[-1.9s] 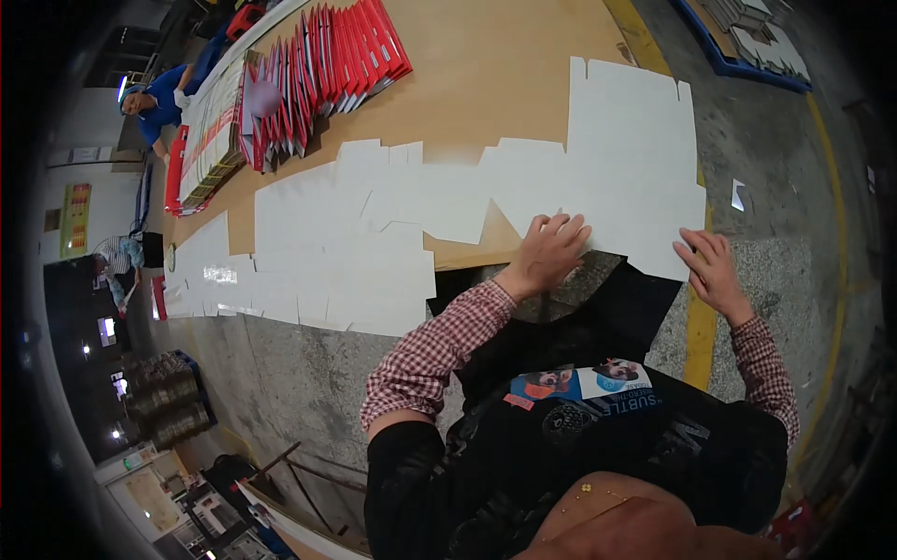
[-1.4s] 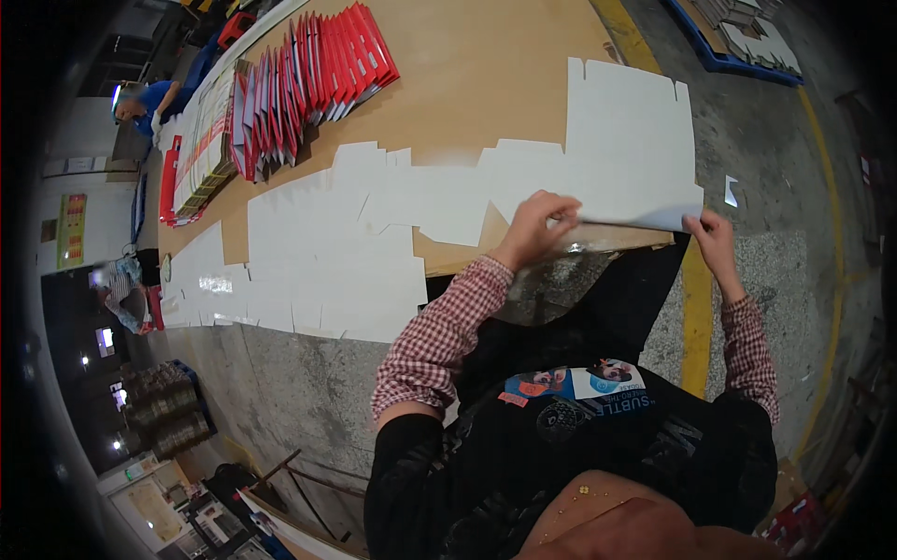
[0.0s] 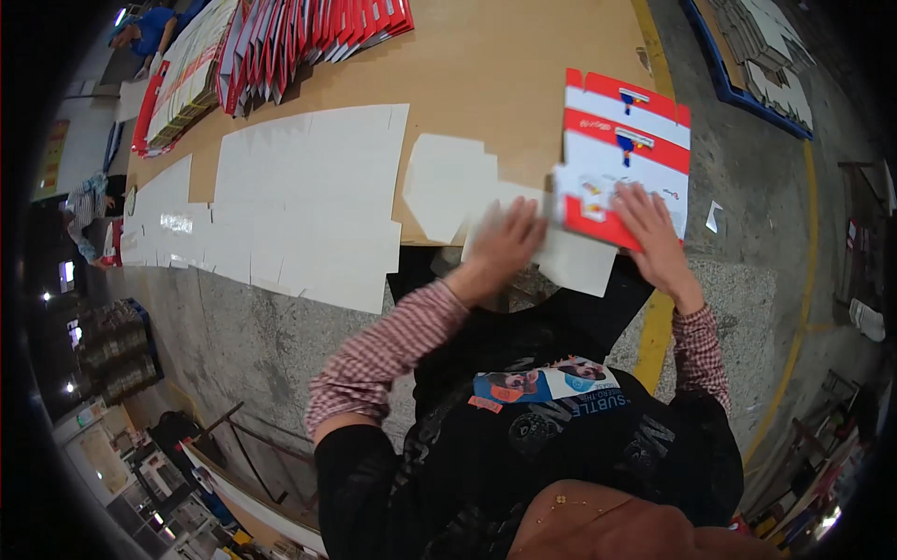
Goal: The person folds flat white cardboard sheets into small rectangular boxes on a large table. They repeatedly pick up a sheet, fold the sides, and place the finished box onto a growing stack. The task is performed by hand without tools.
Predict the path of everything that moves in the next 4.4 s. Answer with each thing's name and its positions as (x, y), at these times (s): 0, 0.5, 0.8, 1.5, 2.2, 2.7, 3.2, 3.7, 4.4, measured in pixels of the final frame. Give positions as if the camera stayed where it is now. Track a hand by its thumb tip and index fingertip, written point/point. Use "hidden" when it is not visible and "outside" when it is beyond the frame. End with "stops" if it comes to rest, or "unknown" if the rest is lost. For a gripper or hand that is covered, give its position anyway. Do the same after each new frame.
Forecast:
white and red cardboard box blank: (610, 175) (618, 169) (612, 178) (620, 188) (620, 182) (622, 174) (529, 107) (418, 2) outside
white and red cardboard box blank: (301, 210) (301, 210) (301, 210) (301, 210) (301, 210) (301, 210) (301, 210) (306, 216) (453, 212)
left hand: (526, 245)/(539, 214) (502, 209)/(495, 184) (487, 262)/(509, 226) (517, 234)/(500, 207) (565, 254)/(556, 187) (547, 214)/(553, 179) (422, 262)/(388, 226) (394, 311)/(382, 262) (533, 282)/(535, 273)
right hand: (631, 243)/(613, 199) (613, 246)/(618, 208) (550, 254)/(532, 211) (558, 275)/(534, 230) (581, 271)/(579, 220) (703, 248)/(703, 225) (616, 90)/(612, 69) outside (540, 263)/(527, 244)

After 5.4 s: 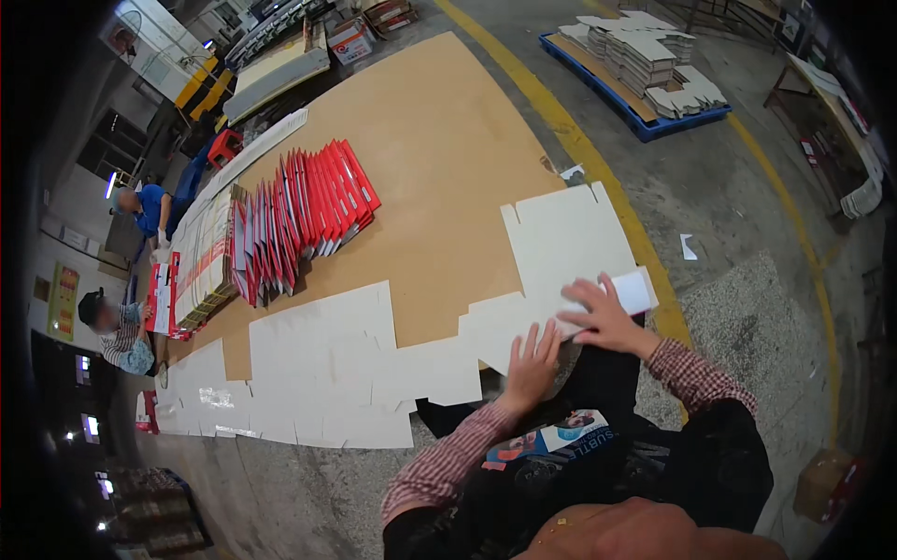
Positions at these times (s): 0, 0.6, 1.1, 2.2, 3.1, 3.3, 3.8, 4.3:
white and red cardboard box blank: (554, 280) (562, 282) (537, 282) (548, 279) (552, 274) (555, 272) (557, 271) (525, 225)
left hand: (549, 351)/(558, 322) (567, 378)/(559, 323) (526, 374)/(517, 346) (442, 392)/(414, 375) (525, 361)/(493, 305) (527, 353)/(496, 297) (529, 336)/(514, 297) (524, 315)/(499, 287)
right hand: (573, 340)/(563, 316) (647, 302)/(656, 280) (564, 325)/(534, 291) (529, 379)/(505, 356) (548, 342)/(524, 318) (554, 340)/(530, 310) (554, 348)/(542, 320) (541, 301)/(543, 271)

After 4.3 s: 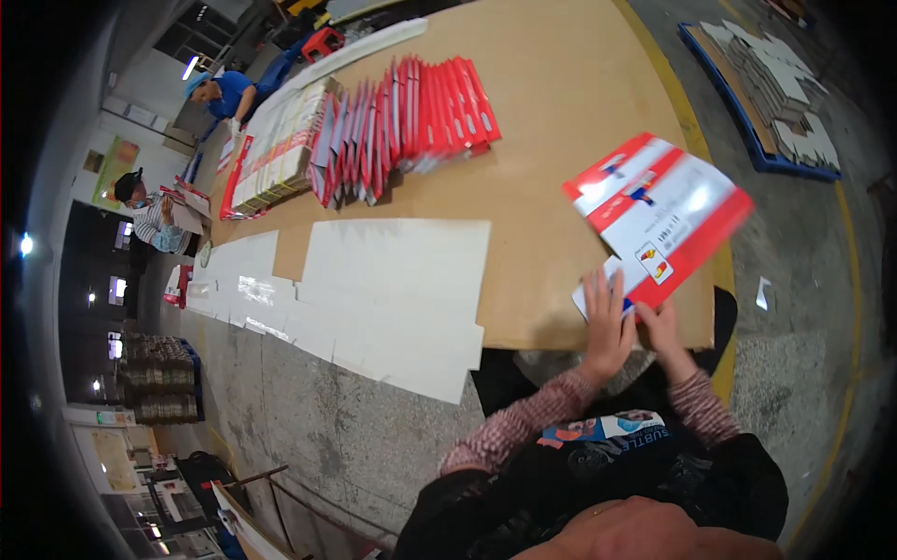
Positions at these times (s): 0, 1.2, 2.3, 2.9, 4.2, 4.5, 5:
white and red cardboard box blank: (659, 221) (495, 101) stops
white and red cardboard box blank: (390, 301) (609, 296) (661, 284) (703, 295) (635, 291) (633, 294) (649, 283)
left hand: (623, 312)/(611, 275) (649, 403)/(669, 345) (580, 350)/(582, 324) (652, 384)/(675, 337) (501, 379)/(470, 362) (494, 356)/(485, 353) (600, 364)/(582, 293)
right hand: (640, 302)/(650, 272) (669, 353)/(665, 338) (654, 361)/(652, 325) (726, 341)/(734, 320) (597, 376)/(579, 344) (600, 377)/(581, 345) (631, 351)/(613, 314)

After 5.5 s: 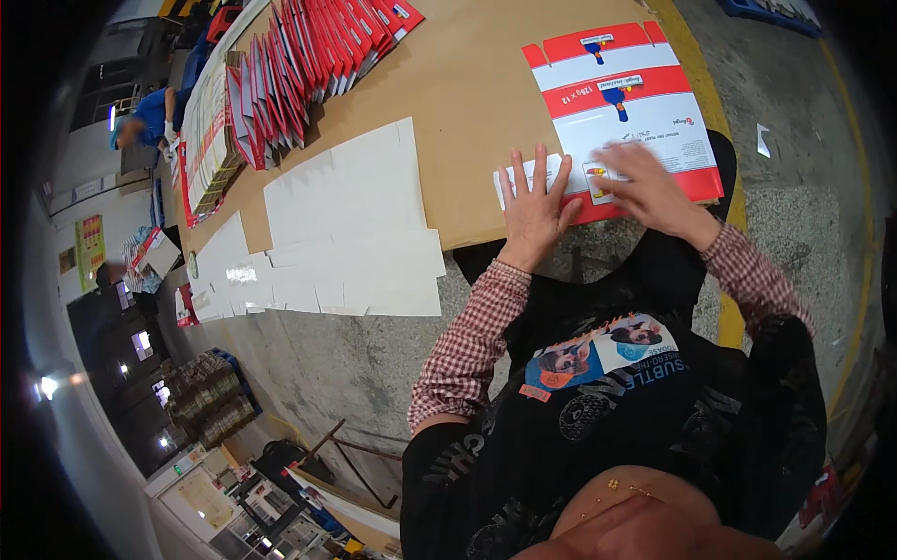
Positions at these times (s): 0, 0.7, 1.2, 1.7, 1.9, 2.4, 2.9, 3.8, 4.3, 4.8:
white and red cardboard box blank: (624, 126) (509, 78) outside outside outside outside hidden hidden hidden hidden
white and red cardboard box blank: (348, 227) (348, 227) (339, 206) (463, 181) (595, 154) (612, 146) (627, 153) (608, 119) (611, 137) (621, 142)
left hand: (579, 200)/(569, 159) (587, 193)/(564, 149) (449, 266)/(411, 245) (595, 253)/(586, 219) (615, 249)/(619, 201) (618, 226)/(621, 189) (602, 230)/(617, 195) (552, 206)/(538, 196) (518, 270)/(530, 230) (481, 241)/(476, 240)
right hand: (618, 200)/(601, 170) (608, 145)/(608, 116) outside (588, 208)/(565, 199) (711, 196)/(707, 177) (661, 192)/(659, 149) (649, 224)/(639, 174) (639, 197)/(625, 144) (585, 237)/(555, 205) (599, 255)/(568, 218)

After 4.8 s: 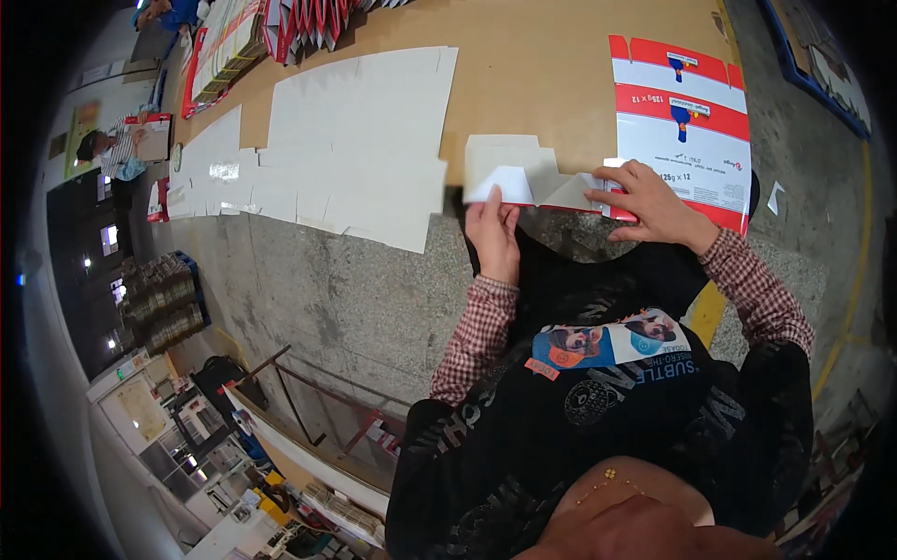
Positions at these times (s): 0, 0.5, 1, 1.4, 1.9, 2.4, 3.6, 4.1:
white and red cardboard box blank: (666, 143) (679, 140) (675, 142) (677, 139) (698, 117) (587, 89) hidden hidden
white and red cardboard box blank: (353, 151) (353, 151) (353, 151) (353, 151) (353, 151) (353, 151) (660, 155) (674, 159)
left hand: (496, 189)/(490, 188) (612, 230)/(601, 144) (615, 195)/(615, 146) (607, 172)/(614, 148) (623, 179)/(643, 152) (556, 183)/(540, 138) (635, 222)/(645, 194) (611, 213)/(643, 191)
right hand: (611, 238)/(593, 193) (652, 217)/(636, 170) (635, 229)/(629, 179) (746, 214)/(753, 199) (724, 193)/(744, 187) (681, 103)/(673, 65) (747, 236)/(745, 209) (677, 227)/(681, 180)

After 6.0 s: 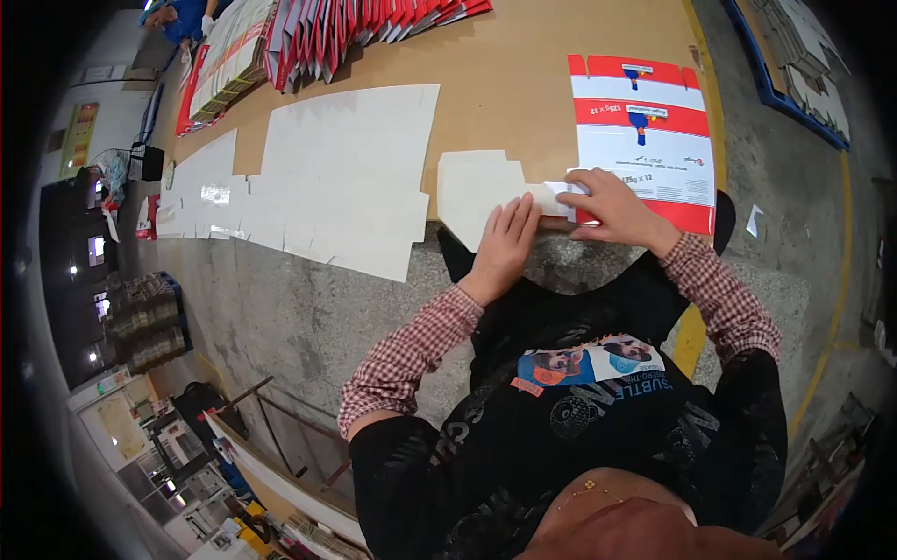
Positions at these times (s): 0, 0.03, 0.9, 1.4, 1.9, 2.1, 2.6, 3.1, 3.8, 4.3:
white and red cardboard box blank: (628, 157) (627, 159) (648, 161) (657, 154) (657, 155) (651, 141) (579, 109) outside outside hidden
white and red cardboard box blank: (341, 182) (341, 182) (341, 182) (341, 182) (341, 182) (341, 182) (341, 182) (335, 178) (317, 185) (618, 195)
left hand: (527, 237)/(536, 210) (519, 244)/(529, 217) (513, 215)/(495, 198) (588, 243)/(572, 165) (588, 219)/(592, 173) (587, 208)/(594, 173) (458, 208)/(434, 178) (418, 267)/(388, 236) (371, 258)/(370, 239) (583, 258)/(602, 227)
right hand: (577, 235)/(564, 197) (579, 239)/(566, 200) (584, 260)/(573, 225) (622, 232)/(607, 188) (638, 231)/(641, 193) (740, 222)/(731, 207) (678, 113)/(662, 78) outside (427, 115)/(397, 66) (706, 260)/(704, 238)

